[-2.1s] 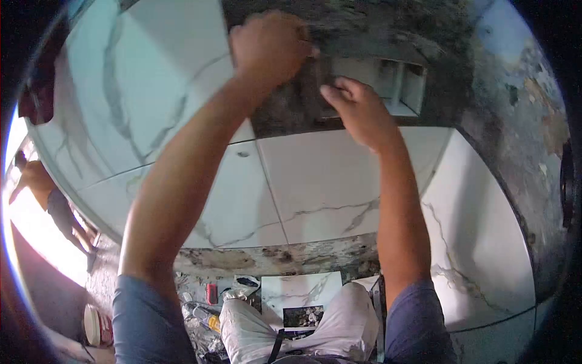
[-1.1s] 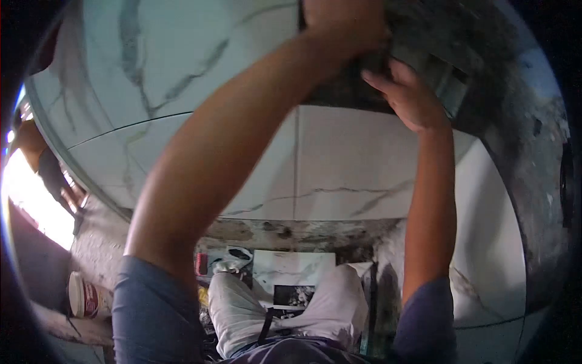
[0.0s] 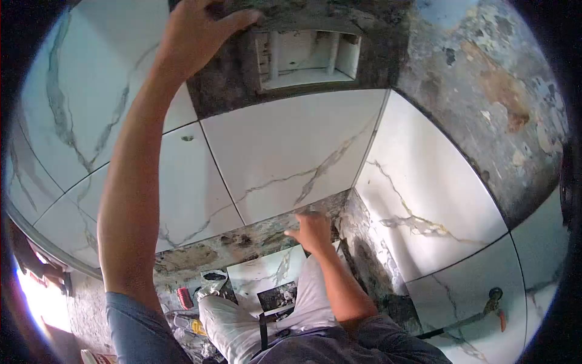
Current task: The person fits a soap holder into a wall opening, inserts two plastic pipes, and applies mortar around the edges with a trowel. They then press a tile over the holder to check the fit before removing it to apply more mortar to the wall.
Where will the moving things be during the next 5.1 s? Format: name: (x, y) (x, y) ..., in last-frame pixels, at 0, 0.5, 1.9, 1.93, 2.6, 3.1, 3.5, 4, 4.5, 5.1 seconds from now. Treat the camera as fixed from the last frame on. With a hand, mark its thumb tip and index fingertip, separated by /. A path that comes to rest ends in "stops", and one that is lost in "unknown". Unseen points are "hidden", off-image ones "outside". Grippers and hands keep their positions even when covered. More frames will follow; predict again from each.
white marble-pattern tile with rectangular cutout: (269, 280) (269, 280) (269, 280) (269, 280) (273, 281) (277, 282) (266, 273) (300, 74) (325, 11) (324, 15)
left hand: (249, 15)/(228, 1) (169, 290)/(153, 280) (208, 268)/(192, 259) (208, 269)/(191, 259) (245, 292)/(238, 293) (241, 291)/(236, 291) (213, 298)/(211, 298) (129, 110)/(119, 87) outside (183, 6)/(170, 7)
right hand: (283, 226)/(296, 210) (343, 214)/(368, 192) (283, 252)/(286, 233) (282, 254)/(285, 234) (303, 265)/(314, 263) (304, 264)/(315, 266) (326, 247)/(328, 248) (425, 78)/(413, 80) (413, 23)/(406, 32) (397, 21)/(403, 30)

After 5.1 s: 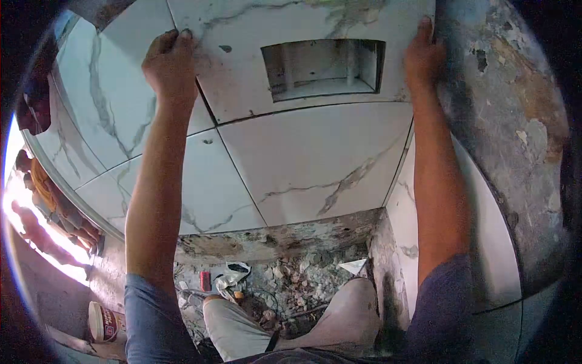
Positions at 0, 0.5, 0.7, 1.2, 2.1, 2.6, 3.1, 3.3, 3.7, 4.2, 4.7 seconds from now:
left hand: (187, 32)/(180, 32) (189, 33)/(176, 32) (187, 32)/(179, 32) (219, 14)/outside outside outside (224, 1)/outside (224, 1)/outside (228, 1)/outside stops
right hand: (415, 21)/(430, 33) (420, 17)/(439, 37) (418, 16)/(437, 36) (416, 17)/(433, 34) (419, 36)/(421, 43) (420, 37)/(425, 38) (400, 59)/(414, 51) (346, 65)/(362, 55) (340, 64)/(348, 60) (344, 68)/(352, 62) (345, 65)/(351, 64)

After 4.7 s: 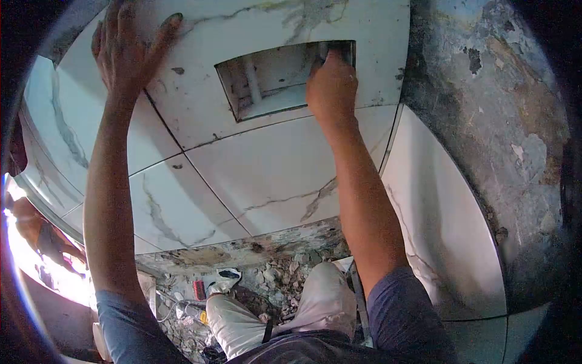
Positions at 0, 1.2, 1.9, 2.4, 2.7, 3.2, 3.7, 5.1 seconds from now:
left hand: (176, 15)/outside (169, 17)/outside (305, 100)/(294, 89) (324, 42)/(330, 46) (323, 41)/(329, 46) (323, 42)/(323, 44) (268, 43)/outside (265, 55)/outside
right hand: (317, 69)/(324, 67) (322, 75)/(335, 62) (321, 70)/(331, 64) (322, 70)/(328, 64) (324, 70)/(328, 60) (321, 63)/(326, 59) (324, 71)/(335, 61) (316, 77)/(328, 67)

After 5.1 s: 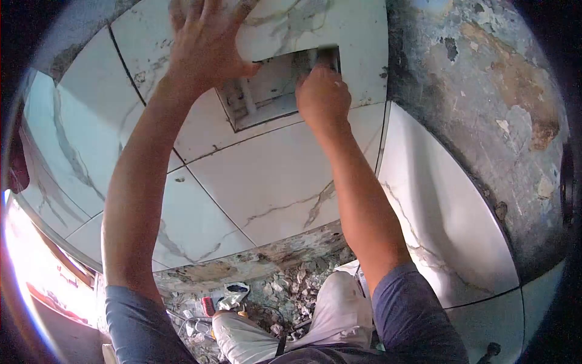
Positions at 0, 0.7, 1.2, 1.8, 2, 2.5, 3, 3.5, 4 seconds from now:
white marble-pattern tile with rectangular cutout: (255, 44) (247, 48) (243, 48) (245, 53) (239, 54) (234, 277) (277, 310) (289, 312) (292, 315)
left hand: (256, 67)/outside (252, 59)/outside (216, 30)/outside (115, 25)/(97, 31) (94, 56)/(91, 51) (146, 283)/(140, 279) (243, 311)/(242, 312) (253, 309)/(248, 313) (261, 310)/(260, 312)
right hand: (305, 84)/(316, 74) (371, 27)/(392, 30) (362, 10)/(385, 20) (376, 14)/(384, 18) (403, 9)/(406, 14) (299, 240)/(312, 227) (305, 284)/(318, 277) (315, 293)/(326, 287) (321, 294)/(327, 290)

